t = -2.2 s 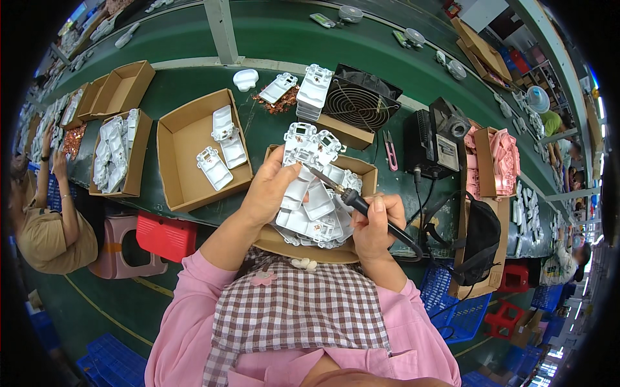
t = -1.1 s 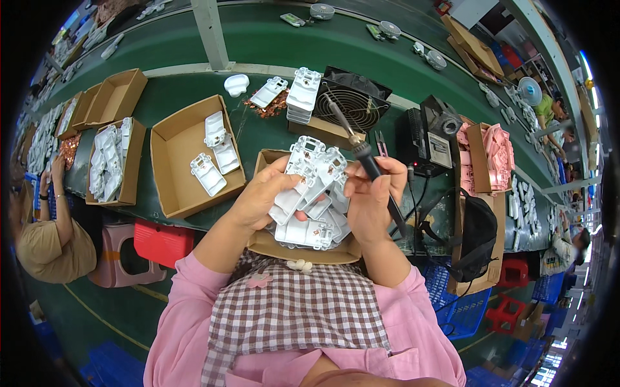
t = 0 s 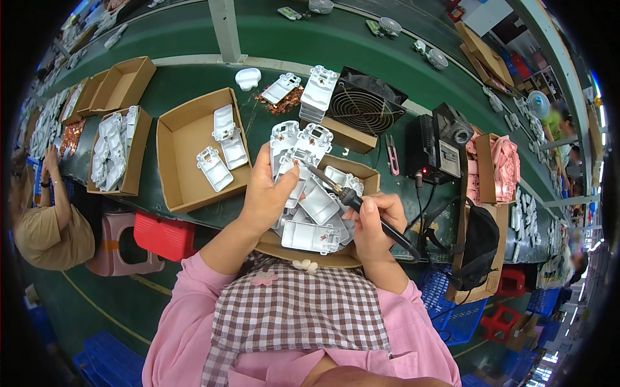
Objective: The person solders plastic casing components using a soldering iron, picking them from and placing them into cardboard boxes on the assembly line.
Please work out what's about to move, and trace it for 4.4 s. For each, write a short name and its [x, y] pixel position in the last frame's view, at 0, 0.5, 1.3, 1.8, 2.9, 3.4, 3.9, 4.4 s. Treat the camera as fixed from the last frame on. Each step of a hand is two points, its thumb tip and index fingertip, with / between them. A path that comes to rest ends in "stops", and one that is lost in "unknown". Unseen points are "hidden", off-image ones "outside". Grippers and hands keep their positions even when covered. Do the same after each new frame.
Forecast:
black soldering iron: [352, 199] [348, 199] [349, 197] [366, 202] [354, 194] [354, 195] [354, 194] [372, 200]
bunch of white plastic casings: [298, 155] [300, 154] [300, 153] [295, 161] [291, 160] [293, 161] [295, 162] [279, 167]
left hand: [298, 170]/[294, 146] [297, 169]/[292, 147] [296, 168]/[290, 144] [294, 161]/[298, 149] [299, 166]/[298, 157] [301, 169]/[300, 161] [302, 173]/[302, 163] [298, 175]/[283, 148]
right hand: [366, 201]/[367, 202] [364, 199]/[363, 203] [363, 199]/[362, 203] [385, 210]/[382, 206] [370, 196]/[366, 197] [374, 197]/[369, 200] [373, 198]/[368, 199] [391, 206]/[385, 203]

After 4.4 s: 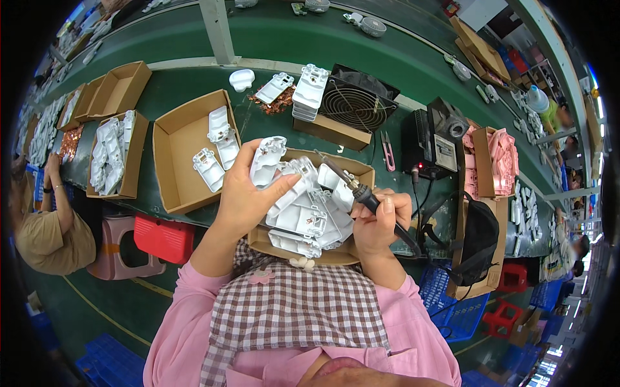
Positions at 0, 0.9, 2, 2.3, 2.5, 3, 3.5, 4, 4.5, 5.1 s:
black soldering iron: [366, 196] [349, 195] [349, 193] [347, 193] [347, 193] [363, 195] [360, 196] [348, 194] [347, 193] [364, 198]
bunch of white plastic casings: [272, 166] [292, 162] [296, 164] [300, 165] [300, 165] [296, 166] [297, 166] [298, 166] stops
left hand: [290, 174]/[275, 148] [295, 161]/[298, 148] [297, 163]/[304, 156] [299, 166]/[305, 160] [299, 166]/[304, 159] [297, 164]/[302, 153] [297, 165]/[302, 155] [297, 169]/[300, 156] stops
right hand: [385, 202]/[379, 199] [367, 196]/[364, 202] [368, 193]/[363, 198] [366, 194]/[363, 200] [365, 193]/[362, 198] [383, 200]/[375, 199] [379, 200]/[372, 200] [368, 196]/[363, 200] [367, 193]/[361, 198] [387, 202]/[377, 202]

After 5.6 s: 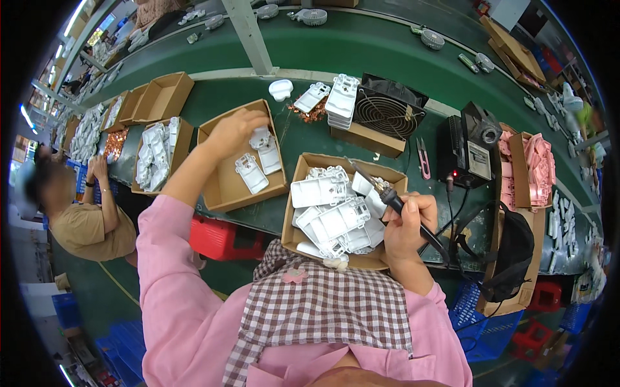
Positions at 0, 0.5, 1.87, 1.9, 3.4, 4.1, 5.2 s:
bunch of white plastic casings: [262, 155] [246, 143] [275, 163] [275, 163] [330, 165] stops
left hand: [252, 133]/[268, 122] [240, 143]/[234, 135] [278, 163]/[276, 150] [279, 165]/[279, 152] [339, 172]/[336, 158] [342, 174]/[338, 158] [344, 176]/[341, 162]

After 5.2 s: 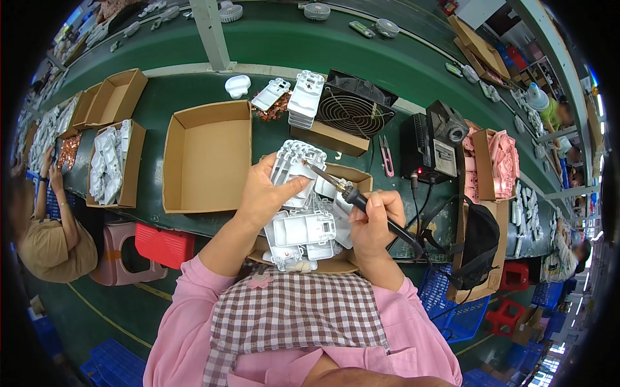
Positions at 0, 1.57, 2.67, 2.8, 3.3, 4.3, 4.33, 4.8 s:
bunch of white plastic casings: [297, 168] [293, 168] [295, 169] [295, 169] [281, 167] [294, 168] [294, 167] [299, 170]
left hand: [307, 179]/[303, 164] [294, 169]/[294, 154] [298, 174]/[297, 159] [298, 174]/[297, 159] [296, 173]/[274, 144] [294, 171]/[301, 166] [294, 171]/[301, 166] [297, 176]/[302, 168]
right hand: [374, 196]/[370, 204] [352, 203]/[356, 204] [355, 201]/[357, 202] unknown

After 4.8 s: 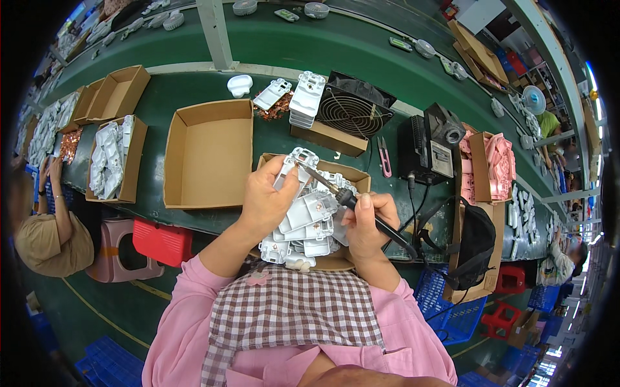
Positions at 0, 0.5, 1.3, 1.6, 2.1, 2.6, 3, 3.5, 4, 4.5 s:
black soldering iron: [349, 199] [346, 198] [371, 204] [399, 218] [442, 233] [438, 217] [449, 213] [464, 200] [467, 176] [454, 137]
cardboard box of white casings: [313, 214] [313, 214] [306, 208] [309, 208] [247, 173] [127, 69] [182, 38] [181, 26] [165, 32] [165, 32]
bunch of white plastic casings: [298, 167] [299, 168] [286, 180] [286, 180] hidden hidden hidden hidden hidden hidden
left hand: [296, 173]/[302, 165] [298, 172]/[303, 165] [255, 220]/[247, 226] [255, 216]/[249, 221] [166, 200]/[175, 211] [90, 103]/[98, 115] [167, 56]/[171, 59] [181, 36]/[182, 38] [180, 111]/[185, 106] [232, 215]/[220, 198]
right hand: [363, 198]/[361, 204] [361, 195]/[360, 204] [387, 202]/[381, 207] [417, 214]/[406, 220] [458, 235]/[445, 239] [455, 220]/[442, 225] [464, 217]/[455, 220] [473, 209]/[469, 219] [476, 180]/[473, 183] [453, 140]/[455, 139]

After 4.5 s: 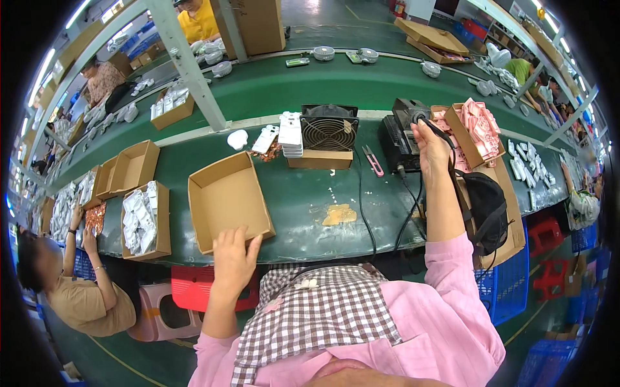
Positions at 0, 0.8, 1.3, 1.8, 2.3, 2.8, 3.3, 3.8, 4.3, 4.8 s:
shallow open cardboard box: [230, 201] [269, 237] [281, 236] [282, 230] [290, 234] [285, 231] [282, 238] [295, 241] [302, 241] [302, 239]
cardboard box of white casings: [144, 221] [144, 221] [144, 221] [144, 221] [144, 221] [144, 221] [144, 221] [144, 221] [153, 220] [176, 219]
left hand: [258, 240]/[245, 228] [281, 286]/[271, 288] [251, 269]/[224, 246] [241, 257]/[226, 242] [221, 227]/[226, 220] [213, 225]/[213, 228] [213, 231]/[213, 237] [187, 241]/[187, 242] [122, 234]/[128, 237] [148, 241]/[151, 240]
right hand: [421, 122]/[424, 121] [327, 89]/[326, 88] [334, 87]/[332, 87] [313, 98]/[311, 91] [318, 198]/[316, 182] [321, 220]/[323, 180] [319, 224]/[318, 186] [332, 216]/[320, 189] [339, 218]/[328, 191] [348, 216]/[341, 188]

